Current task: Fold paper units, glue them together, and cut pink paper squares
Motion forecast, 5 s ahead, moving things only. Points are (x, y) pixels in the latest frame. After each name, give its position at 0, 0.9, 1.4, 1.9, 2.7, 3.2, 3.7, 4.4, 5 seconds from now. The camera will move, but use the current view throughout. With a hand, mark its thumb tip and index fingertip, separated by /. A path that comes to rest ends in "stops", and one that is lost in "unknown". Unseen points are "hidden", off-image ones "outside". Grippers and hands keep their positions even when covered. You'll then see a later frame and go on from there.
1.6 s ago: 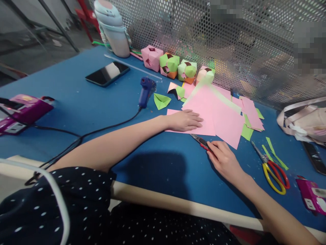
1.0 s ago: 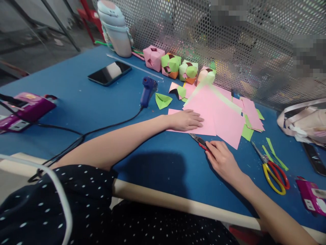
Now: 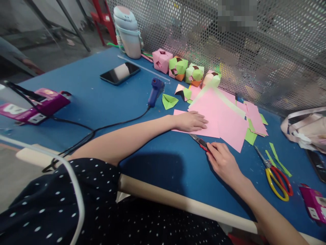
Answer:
red utility knife: (204, 146) (199, 145) (199, 145) (199, 146) (194, 145) (191, 144) (190, 145) (195, 153) (203, 156)
left hand: (201, 130)/(206, 130) (202, 129)/(207, 127) (196, 126)/(199, 127) (188, 124)/(195, 123) (188, 124)/(194, 122) (188, 124)/(195, 122) (188, 124)/(195, 122) (187, 124)/(194, 121) (192, 122)/(198, 120)
right hand: (209, 153)/(205, 143) (203, 152)/(199, 142) (203, 152)/(200, 142) (203, 153)/(199, 144) (198, 153)/(195, 144) (195, 153)/(191, 143) (193, 152)/(189, 143) (206, 161)/(198, 154) (214, 128)/(218, 116)

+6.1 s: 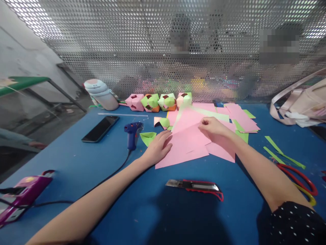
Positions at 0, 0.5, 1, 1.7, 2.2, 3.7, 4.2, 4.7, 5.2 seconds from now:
long pink paper strip: (184, 141) (243, 115) (232, 118) (203, 127) (192, 149) (183, 146) (183, 140) (186, 147) (189, 152)
left hand: (171, 144)/(174, 134) (173, 146)/(176, 136) (174, 146)/(177, 137) (161, 129)/(166, 126) (171, 134)/(177, 140) (175, 141)/(176, 132) (176, 140)/(175, 141) (177, 140)/(177, 147) (180, 146)/(181, 148)
right hand: (201, 126)/(202, 127) (256, 116)/(257, 118) unknown

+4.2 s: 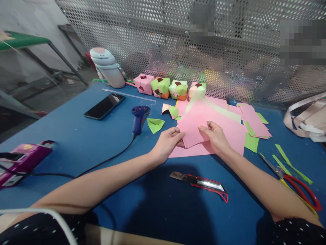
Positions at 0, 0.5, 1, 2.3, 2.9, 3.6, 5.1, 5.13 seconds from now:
long pink paper strip: (193, 134) (196, 142) (198, 147) (202, 143) (198, 144) (198, 146) (196, 152) (196, 153)
left hand: (187, 133)/(184, 134) (189, 133)/(187, 140) (192, 140)/(191, 142) (191, 133)/(189, 134) (188, 132)/(183, 135) (189, 132)/(185, 134) (188, 148)/(197, 148) (188, 148)/(197, 148)
right hand: (200, 127)/(201, 125) (209, 132)/(206, 128) (207, 135)/(206, 136) (211, 128)/(211, 131) (211, 132)/(210, 136) (209, 133)/(208, 136) (201, 141)/(198, 142) (201, 141)/(198, 142)

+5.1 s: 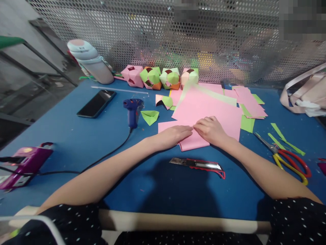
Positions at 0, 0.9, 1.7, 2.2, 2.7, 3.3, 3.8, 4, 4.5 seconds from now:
left hand: (185, 135)/(193, 134) (189, 147)/(193, 136) (190, 155)/(193, 137) (192, 155)/(192, 138) (192, 157)/(192, 137) (196, 153)/(193, 137) (187, 157)/(192, 136) (182, 160)/(192, 136) (192, 154)/(192, 137)
right hand: (197, 127)/(194, 128) (197, 145)/(194, 129) (196, 150)/(194, 129) (193, 148)/(194, 130) (190, 147)/(194, 131) (196, 150)/(193, 130) (206, 149)/(196, 130) (208, 148)/(197, 130) (199, 149)/(196, 131)

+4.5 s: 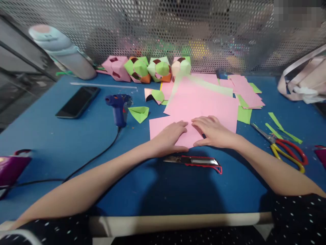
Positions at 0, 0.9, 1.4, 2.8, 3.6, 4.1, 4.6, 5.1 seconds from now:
red utility knife: (194, 161) (194, 161) (194, 161) (204, 149) (222, 129) (219, 130) (222, 141) (226, 141)
left hand: (187, 150)/(187, 133) (184, 147)/(187, 134) (185, 147)/(187, 135) (189, 146)/(188, 126) (188, 143)/(191, 128) (186, 142)/(192, 131) (188, 146)/(195, 126) (186, 138)/(195, 125)
right hand: (194, 145)/(191, 125) (194, 139)/(193, 127) (188, 144)/(192, 129) (221, 153)/(213, 146) (233, 137)/(231, 129) (229, 138)/(225, 128) (234, 146)/(227, 138) (236, 147)/(228, 139)

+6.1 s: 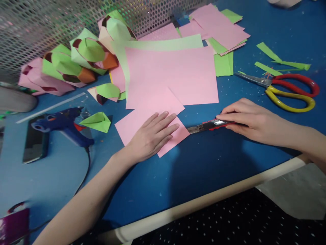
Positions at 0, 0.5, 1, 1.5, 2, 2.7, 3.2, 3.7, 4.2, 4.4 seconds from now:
red utility knife: (212, 125) (213, 126) (212, 128) (212, 130) (212, 133) (207, 137) (203, 139) (199, 143) (195, 146) (192, 149)
right hand: (230, 126)/(216, 120) (232, 128)/(216, 122) (231, 131)/(216, 124) (230, 134)/(215, 126) (227, 137)/(214, 129) (222, 141)/(210, 132) (219, 143)/(207, 134) (213, 146)/(202, 138) (208, 150)/(196, 142) (205, 151)/(193, 145)

